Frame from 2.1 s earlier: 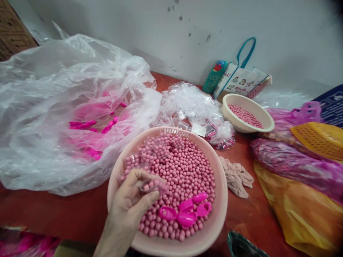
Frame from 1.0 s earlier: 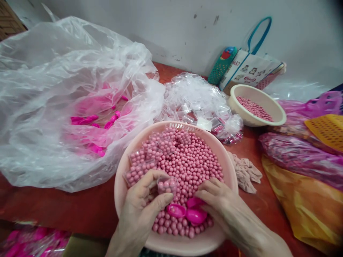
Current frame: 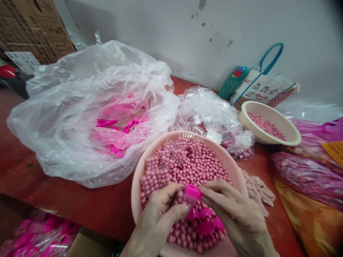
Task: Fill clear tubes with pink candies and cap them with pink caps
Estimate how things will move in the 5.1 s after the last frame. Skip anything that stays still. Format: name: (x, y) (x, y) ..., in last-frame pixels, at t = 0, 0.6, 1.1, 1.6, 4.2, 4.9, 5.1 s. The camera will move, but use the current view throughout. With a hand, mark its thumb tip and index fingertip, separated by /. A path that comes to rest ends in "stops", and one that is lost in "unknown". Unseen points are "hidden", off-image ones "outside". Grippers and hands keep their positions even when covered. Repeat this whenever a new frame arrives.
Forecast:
clear tube of pink candies: (184, 201) (179, 199) (176, 199) (179, 200) (172, 201) (176, 199) (178, 201)
pink hinged cap: (193, 192) (183, 188) (180, 188) (184, 189) (178, 187) (181, 188) (184, 191)
left hand: (188, 206)/(195, 194) (181, 199)/(182, 185) (179, 197)/(181, 185) (181, 195)/(183, 177) (181, 188)/(186, 188) (182, 193)/(188, 187) (184, 195)/(190, 193)
right hand: (211, 200)/(198, 192) (196, 194)/(188, 190) (193, 194)/(186, 192) (176, 211)/(185, 185) unknown

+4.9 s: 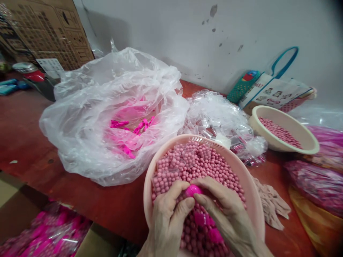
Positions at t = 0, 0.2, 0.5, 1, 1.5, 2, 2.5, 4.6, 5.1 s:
pink hinged cap: (193, 191) (197, 194) (195, 190) (190, 190) (183, 188) (187, 186) (188, 181) hidden hidden
beige cloth: (272, 202) (272, 202) (272, 202) (272, 202) (272, 202) (272, 202) (272, 202) hidden (281, 197)
left hand: (194, 196)/(201, 191) (196, 198)/(202, 197) (194, 195)/(197, 192) (191, 193)/(191, 185) (189, 187)/(192, 193) (188, 188)/(186, 174) (193, 188)/(183, 167) (319, 228)/(308, 218) (200, 208)/(205, 195)
right hand: (197, 195)/(191, 185) (202, 197)/(193, 188) (200, 193)/(192, 181) (184, 213)/(194, 180) (183, 209)/(191, 182) (187, 206)/(189, 182) (272, 189)/(281, 168) unknown

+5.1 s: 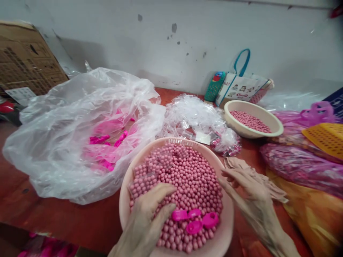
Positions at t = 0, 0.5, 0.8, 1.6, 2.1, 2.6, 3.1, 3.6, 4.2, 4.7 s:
clear tube of pink candies: (181, 152) (181, 150) (179, 175) (171, 204) (165, 199) (165, 196) (165, 199) (166, 199) (166, 199) (161, 199)
pink hinged cap: (186, 214) (186, 214) (186, 214) (186, 214) (186, 214) (198, 192) (173, 187) (172, 188) (171, 189) (167, 187)
left hand: (173, 204)/(178, 191) (171, 215)/(179, 213) (167, 203)/(164, 180) (169, 213)/(173, 189) (171, 202)/(174, 188) (167, 197)/(170, 184) (166, 198)/(169, 182) (169, 199)/(174, 188) (167, 199)/(173, 184) (163, 194)/(166, 175)
right hand: (224, 175)/(221, 167) (184, 157)/(184, 150) (176, 170)/(180, 169) (173, 213)/(167, 201) (190, 188)/(186, 183) (191, 194)/(190, 192) (184, 199)/(171, 183) (185, 201)/(171, 188) (182, 197)/(166, 187) (163, 214)/(168, 184)

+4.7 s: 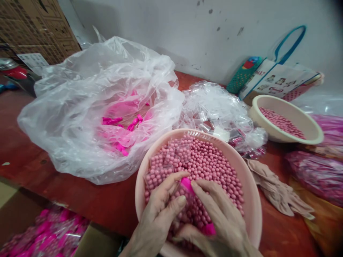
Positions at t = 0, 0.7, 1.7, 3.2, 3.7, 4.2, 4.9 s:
pink hinged cap: (188, 186) (199, 193) (189, 185) hidden hidden hidden hidden
clear tube of pink candies: hidden hidden (185, 149) (185, 149) (185, 149) (187, 151) (184, 190)
right hand: (185, 217)/(194, 185) (207, 198)/(209, 178) (184, 204)/(189, 171) (230, 192)/(251, 160) unknown

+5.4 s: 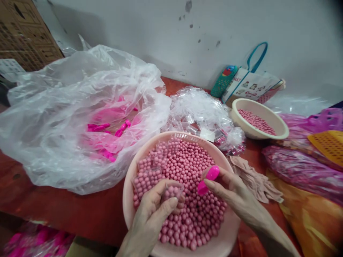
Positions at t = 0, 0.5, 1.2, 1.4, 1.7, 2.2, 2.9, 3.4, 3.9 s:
clear tube of pink candies: (174, 194) (176, 197) (177, 206) (176, 202) (170, 199) (171, 196) (173, 199) (171, 202) (171, 205)
pink hinged cap: (208, 181) (187, 186) (181, 196) (178, 188) (170, 186) (181, 185) (173, 185) (173, 186) (168, 186)
left hand: (178, 195)/(181, 187) (177, 199)/(176, 184) (181, 207)/(186, 191) (177, 196)/(178, 179) (168, 193)/(169, 178) (171, 190)/(169, 171) (169, 195)/(168, 174) (172, 193)/(172, 175) (167, 195)/(168, 179)
right hand: (207, 180)/(208, 187) (193, 190)/(193, 189) (201, 209)/(189, 212) (184, 217)/(183, 191) (167, 206)/(174, 182) (187, 189)/(187, 173) (171, 203)/(174, 172) (182, 188)/(169, 174) (165, 209)/(166, 181)

